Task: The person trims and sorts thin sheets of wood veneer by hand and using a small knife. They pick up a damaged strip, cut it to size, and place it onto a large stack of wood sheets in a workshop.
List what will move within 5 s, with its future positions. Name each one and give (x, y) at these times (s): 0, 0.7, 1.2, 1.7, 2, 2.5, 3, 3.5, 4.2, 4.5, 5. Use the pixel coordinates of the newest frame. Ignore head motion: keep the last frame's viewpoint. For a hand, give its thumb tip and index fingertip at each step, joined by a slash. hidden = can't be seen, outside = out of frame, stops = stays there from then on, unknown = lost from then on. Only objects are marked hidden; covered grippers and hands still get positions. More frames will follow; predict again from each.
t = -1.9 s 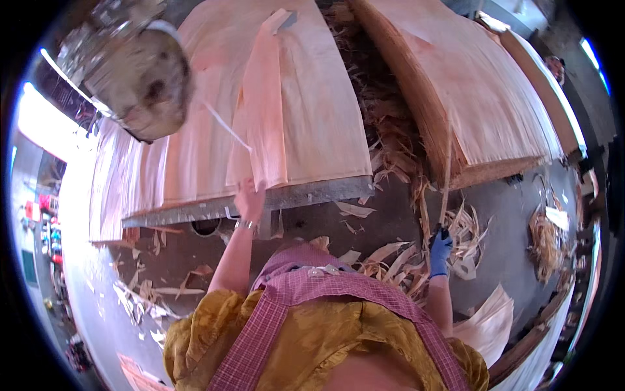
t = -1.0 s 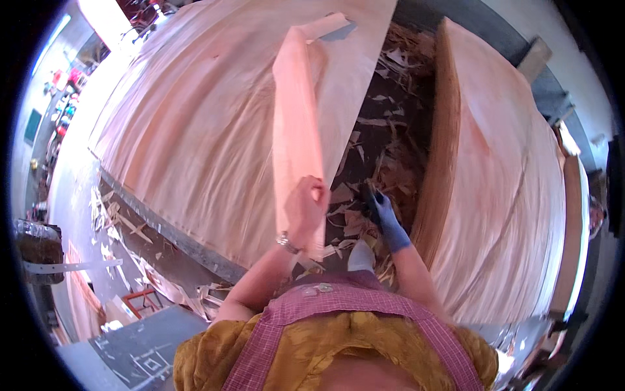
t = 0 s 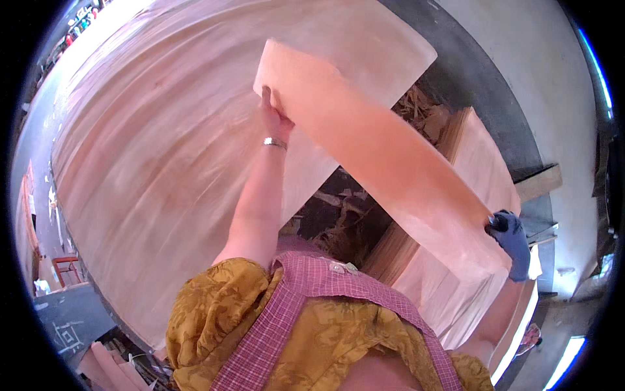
long damaged veneer strip: (381, 156) (287, 78) (290, 86) (295, 79) (289, 74) (278, 79) (277, 95) (281, 106) (276, 114) stops
small knife: (490, 223) (368, 47) (343, 74) (331, 29) (353, 85) (358, 69) (362, 84) (345, 83) (264, 122) (251, 128) (294, 138)
left hand: (264, 87)/(281, 80) (185, 92)/(179, 96) (207, 113)/(184, 127) (204, 68)/(171, 72) (213, 64)/(181, 64) (269, 99)/(267, 84) (277, 123)/(275, 111) (286, 145)/(281, 132) (264, 137)/(247, 133) (257, 134)/(243, 125) (258, 129)/(240, 128)
right hand: (489, 230)/(497, 220) (375, 53)/(369, 44) (346, 77)/(339, 68) (336, 30)/(335, 25) (354, 85)/(346, 74) (360, 70)/(357, 65) (366, 83)/(357, 76) (345, 85)/(335, 70) (275, 124)/(273, 119) (262, 129)/(260, 123) (306, 139)/(302, 132)

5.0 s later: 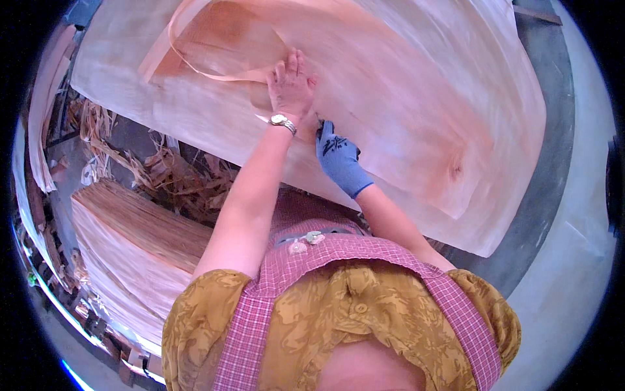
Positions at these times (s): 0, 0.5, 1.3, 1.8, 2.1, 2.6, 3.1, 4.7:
long damaged veneer strip: (352, 83) (352, 83) (352, 83) (352, 83) (352, 83) (352, 83) (352, 83) (339, 22)
small knife: (319, 124) (358, 163) (362, 71) (329, 46) (420, 99) (429, 162) (413, 206) hidden
left hand: (310, 76)/(300, 53) (327, 87)/(324, 65) (333, 90)/(328, 68) (338, 67)/(321, 32) (325, 67)/(315, 38) (421, 135)/(427, 115) (425, 161)/(437, 146) (362, 86)/(351, 72)
right hand: (324, 140)/(331, 131) (371, 174)/(369, 165) (369, 79)/(365, 72) (340, 50)/(336, 46) (427, 107)/(428, 103) (428, 169)/(432, 165) (413, 217)/(416, 214) (551, 146)/(554, 146)

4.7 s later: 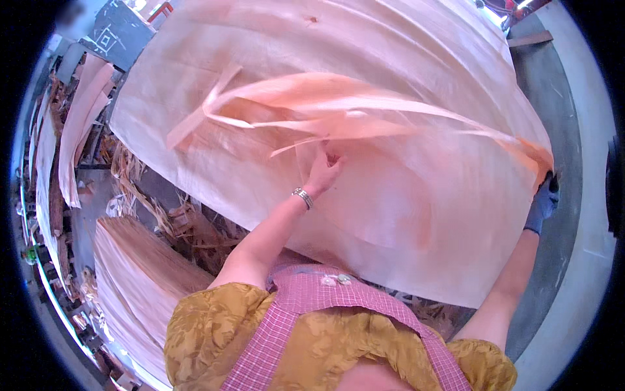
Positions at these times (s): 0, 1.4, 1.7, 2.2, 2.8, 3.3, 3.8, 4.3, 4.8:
long damaged veneer strip: (332, 98) (310, 69) stops
small knife: hidden (262, 152) (185, 96) (74, 37) (72, 78) (119, 164) (266, 208) (291, 194) (392, 175)
white tape strip: hidden hidden hidden (70, 52) (59, 87) (97, 171) (251, 192) (276, 187) (366, 182)
left hand: (343, 157)/(335, 145) (93, 31)/(97, 28) (76, 24)/(77, 26) (81, 61)/(83, 62) (72, 54)/(84, 46) (113, 143)/(120, 144) (291, 149)/(290, 144) (284, 159)/(297, 149) (285, 159)/(304, 149)
right hand: (546, 173)/(550, 172) (256, 155)/(259, 152) (183, 95)/(186, 100) (71, 44)/(74, 38) (72, 75)/(72, 72) (109, 156)/(123, 140) (252, 198)/(253, 196) (277, 187)/(275, 187) (374, 173)/(370, 174)

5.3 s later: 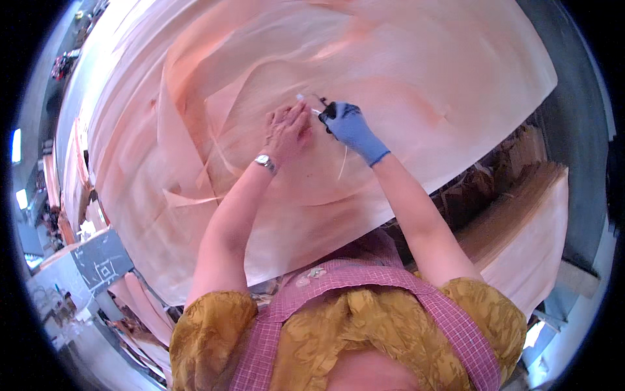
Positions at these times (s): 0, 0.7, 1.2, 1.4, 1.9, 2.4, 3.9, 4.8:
long damaged veneer strip: (190, 83) (190, 83) (190, 83) (190, 83) (190, 83) (190, 83) (190, 83) (215, 171)
small knife: (325, 105) (442, 119) (412, 168) (404, 166) (359, 197) (386, 133) hidden hidden
white tape strip: (342, 147) (426, 141) (383, 179) (382, 193) (358, 216) (259, 307) stops
left hand: (307, 132)/(307, 109) (426, 139)/(437, 116) (386, 123)/(394, 101) (385, 190)/(393, 169) (355, 155)/(360, 138) (203, 265)/(195, 276) (281, 296)/(256, 304) (226, 257)/(224, 233)
right hand: (319, 112)/(326, 114) (435, 125)/(442, 127) (402, 178)/(398, 179) (394, 178)/(393, 180) (353, 214)/(350, 206) (383, 140)/(384, 127) (479, 193)/(482, 183) (265, 140)/(241, 95)

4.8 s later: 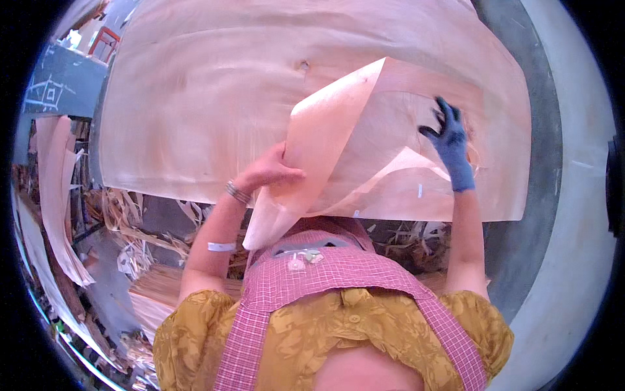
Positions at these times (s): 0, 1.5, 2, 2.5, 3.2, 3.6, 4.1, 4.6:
long damaged veneer strip: (352, 103) (381, 98) (393, 97) (376, 78) (363, 75) (368, 75) (368, 75) (358, 68)
small knife: hidden (476, 90) (390, 101) (375, 95) (357, 66) (316, 58) (294, 73) (369, 67)
left hand: (307, 174)/(308, 151) (325, 130)/(331, 105) (331, 189)/(316, 173) (291, 43)/(288, 49) (280, 70)/(269, 67) (292, 70)/(282, 58) (282, 67)/(275, 58) (301, 66)/(274, 53)
right hand: (420, 129)/(438, 98) (475, 97)/(474, 84) (395, 102)/(392, 94) (385, 91)/(379, 79) (358, 75)/(361, 68) (320, 66)/(323, 67) (306, 77)/(305, 72) (376, 65)/(373, 63)

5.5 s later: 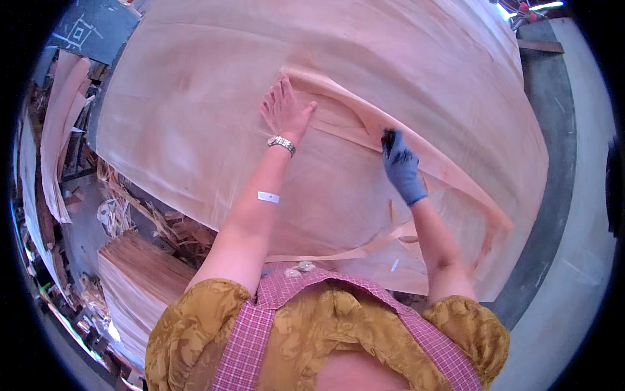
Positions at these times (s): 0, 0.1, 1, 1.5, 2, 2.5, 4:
long damaged veneer strip: (405, 139) (415, 148) (471, 156) stops
small knife: (388, 136) (391, 118) (311, 156) (298, 161) (332, 120) (337, 96) (359, 113)
white tape strip: (268, 197) (268, 197) (268, 197) (277, 190) (306, 130) (329, 102) (333, 126)
left hand: (313, 104)/(284, 73) (314, 106)/(285, 71) (308, 103)/(274, 67) (308, 105)/(271, 70) (310, 105)/(276, 74) (321, 110)/(330, 101) (323, 132)/(329, 108)
right hand: (385, 138)/(391, 134) (392, 125)/(398, 121) (315, 165)/(310, 156) (287, 190)/(283, 184) (323, 133)/(323, 134) (334, 108)/(342, 108) (343, 125)/(343, 125)

